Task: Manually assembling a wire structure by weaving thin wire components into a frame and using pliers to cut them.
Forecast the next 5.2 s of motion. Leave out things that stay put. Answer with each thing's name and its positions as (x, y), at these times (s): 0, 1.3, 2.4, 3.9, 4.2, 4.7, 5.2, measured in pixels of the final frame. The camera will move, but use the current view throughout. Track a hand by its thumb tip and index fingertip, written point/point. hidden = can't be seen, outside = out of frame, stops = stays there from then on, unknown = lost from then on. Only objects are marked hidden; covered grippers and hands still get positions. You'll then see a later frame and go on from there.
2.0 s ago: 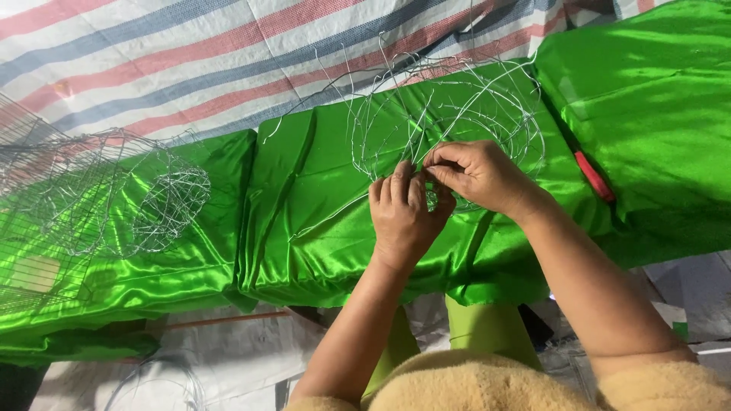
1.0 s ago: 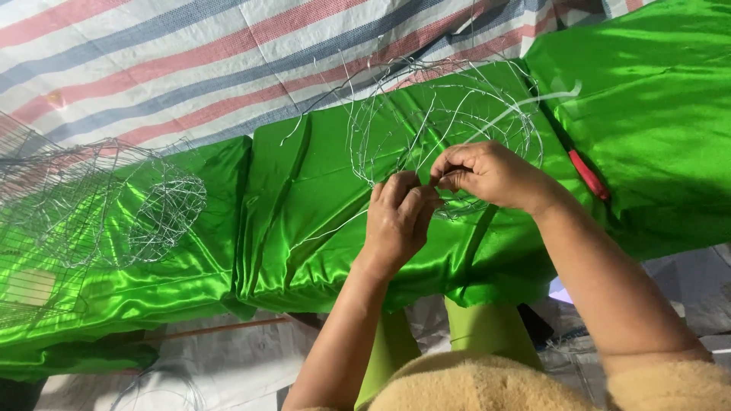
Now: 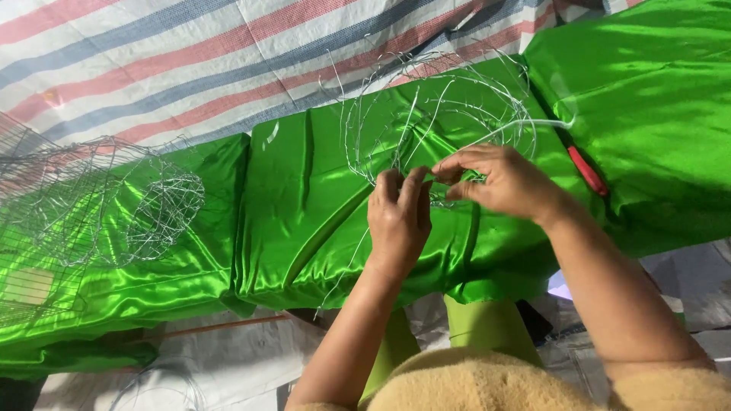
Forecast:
long thin wire strand: (432, 174) (449, 171) (443, 174) (431, 166) (431, 168) (414, 175) (418, 179)
left hand: (424, 183)/(422, 172) (444, 183)/(444, 183) (440, 183)/(439, 193) (435, 173)/(430, 180) (433, 175)/(431, 181) (421, 174)/(420, 185) (424, 179)/(424, 189)
right hand: (441, 194)/(439, 176) (453, 180)/(454, 172) (449, 172)/(449, 187) (442, 175)/(438, 159) (444, 183)/(440, 164) (569, 151)/(583, 141) (579, 152)/(601, 173)

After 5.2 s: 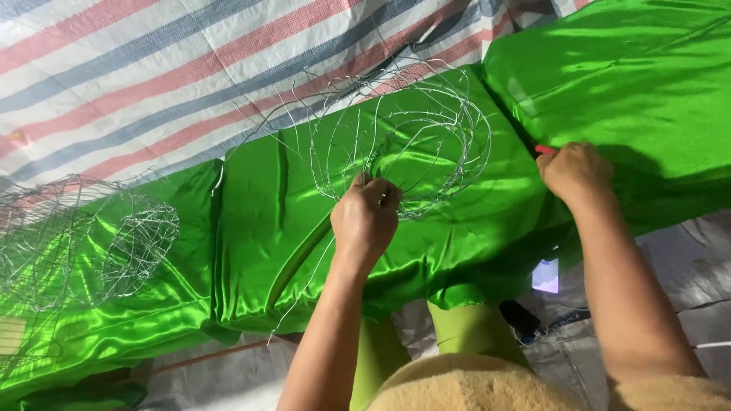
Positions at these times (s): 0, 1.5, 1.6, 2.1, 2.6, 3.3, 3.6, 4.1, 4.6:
round wire frame: (401, 137) (393, 143) (392, 143) (389, 145) (384, 136) (387, 142) stops
red-handled pliers: (547, 152) (477, 250) (471, 252) (419, 232) (406, 222) (445, 182) (444, 230) (406, 235) (403, 228)
long thin wire strand: (388, 192) (373, 190) (375, 191) (370, 190) (362, 181) (363, 185) (371, 188) (360, 188) (358, 188)
left hand: (394, 191)/(395, 201) (383, 194)/(383, 195) (383, 193)/(382, 194) (378, 189)/(378, 191) (371, 182)/(372, 184) (372, 186)/(371, 186) (380, 187)/(380, 189) (370, 188)/(370, 190) (366, 189)/(368, 192)
right hand: (541, 151)/(564, 170) (467, 270)/(481, 272) (463, 268)/(470, 276) (432, 258)/(409, 247) (414, 251)/(399, 239) (463, 197)/(462, 188) (461, 254)/(452, 239) (426, 260)/(401, 246) (419, 253)/(392, 240)

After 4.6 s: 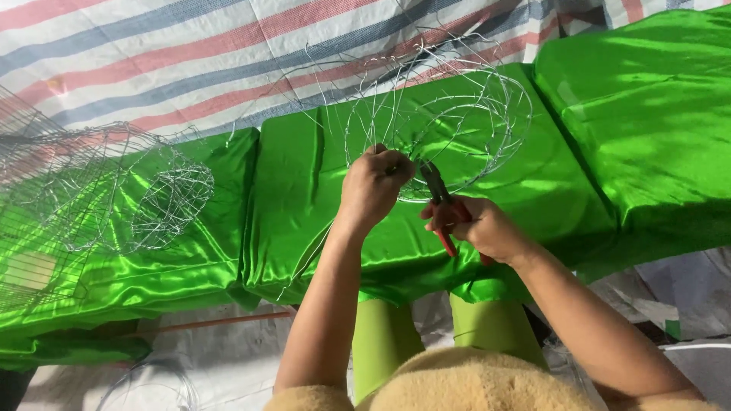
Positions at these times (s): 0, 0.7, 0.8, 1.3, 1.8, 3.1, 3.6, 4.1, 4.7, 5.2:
round wire frame: (439, 122) (439, 124) (441, 126) (441, 123) (436, 124) (442, 135) (452, 137) (462, 134) (450, 136) (432, 130)
red-handled pliers: (448, 209) (458, 217) (455, 218) (445, 224) (456, 210) (505, 160) (514, 169) (507, 178) (509, 172) (457, 225)
long thin wire strand: (404, 166) (406, 169) (406, 169) (403, 168) (392, 173) (421, 170) (431, 183) (437, 191) (427, 184) (407, 174)
left hand: (413, 167)/(412, 171) (416, 170)/(413, 175) (416, 169)/(413, 174) (409, 165)/(411, 170) (395, 169)/(396, 175) (417, 174)/(423, 184) (430, 185)/(432, 189) (435, 188)/(440, 194) (428, 182)/(429, 188) (413, 170)/(413, 178)
right hand: (454, 238)/(430, 221) (457, 244)/(443, 233) (456, 251)/(446, 236) (463, 255)/(453, 234) (465, 249)/(437, 240) (496, 167)/(496, 142) (528, 170)/(520, 180) (541, 174)/(537, 193) (551, 181)/(544, 199) (461, 264)/(432, 235)

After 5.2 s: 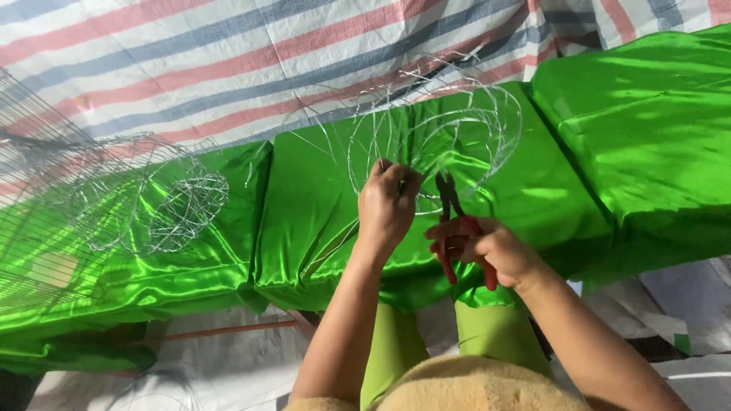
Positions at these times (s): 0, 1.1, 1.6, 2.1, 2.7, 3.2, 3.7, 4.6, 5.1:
round wire frame: (434, 137) (445, 148) (442, 146) (442, 149) (444, 147) (442, 149) (438, 149) (460, 131) (423, 129)
red-handled pliers: (458, 225) (448, 230) (447, 225) (447, 226) (455, 227) (463, 231) (484, 245) (482, 301) (653, 146)
long thin wire strand: (411, 178) (422, 191) (424, 192) (424, 192) (424, 191) (429, 194) (432, 207) (424, 202) (415, 175)
left hand: (417, 173)/(417, 181) (428, 194)/(429, 195) (423, 198)/(429, 199) (419, 200)/(430, 198) (426, 202)/(423, 195) (434, 209)/(430, 200) (435, 205)/(436, 207) (432, 199)/(436, 203) (421, 178)/(419, 171)
right hand: (462, 262)/(435, 235) (453, 255)/(427, 241) (455, 251)/(439, 247) (455, 248)/(442, 244) (455, 238)/(450, 246) (461, 242)/(462, 250) (489, 260)/(480, 263) (496, 292)/(496, 273) (637, 162)/(654, 165)

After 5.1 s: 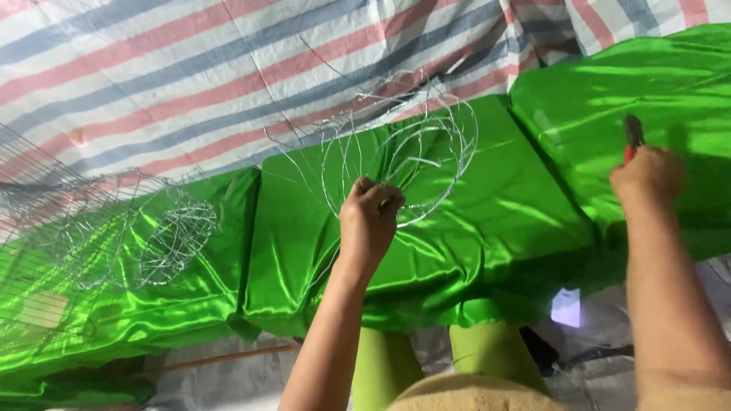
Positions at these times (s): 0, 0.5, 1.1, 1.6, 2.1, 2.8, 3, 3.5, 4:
round wire frame: (399, 151) (414, 157) (424, 154) (413, 141) (374, 166) (364, 179) (370, 176) (387, 170) (385, 164)
long thin wire strand: (394, 196) (409, 197) (430, 185) (446, 136) (416, 163) (394, 198) (399, 192) (414, 194) (426, 186)
left hand: (400, 199)/(398, 193) (415, 210)/(415, 199) (406, 210)/(423, 192) (328, 227)/(328, 215) (315, 241)/(321, 240) (375, 204)/(384, 200) (385, 197)/(391, 194) (398, 195)/(403, 214) (419, 182)/(411, 184)
right hand: (620, 166)/(637, 168) (614, 163)/(637, 157) (435, 188)/(439, 190) (454, 121)/(444, 124) (422, 153)/(414, 156) (401, 194)/(395, 201) (406, 194)/(397, 199) (413, 196)/(411, 192) (420, 192)/(413, 191)

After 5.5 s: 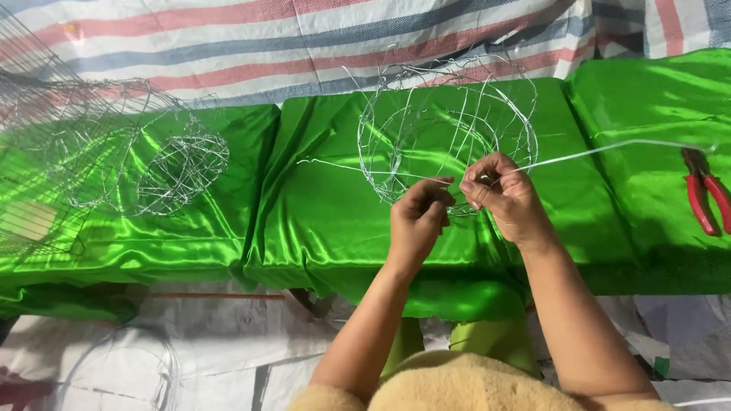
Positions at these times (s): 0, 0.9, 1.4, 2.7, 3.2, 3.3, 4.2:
round wire frame: (448, 135) (457, 136) stops
long thin wire strand: (468, 180) (475, 176) (488, 177) (473, 183) (471, 181) (468, 183) (490, 181)
left hand: (439, 203)/(450, 188) (448, 175)/(455, 186) (447, 176)/(453, 185) (451, 181)/(460, 193) (443, 201)/(438, 192) (441, 200)/(436, 193) (484, 156)/(488, 121)
right hand: (463, 184)/(471, 182) (470, 169)/(476, 171) (494, 179)/(526, 165) (463, 192)/(463, 184) (465, 185)/(469, 180) (462, 186)/(465, 179) (468, 192)/(468, 180)

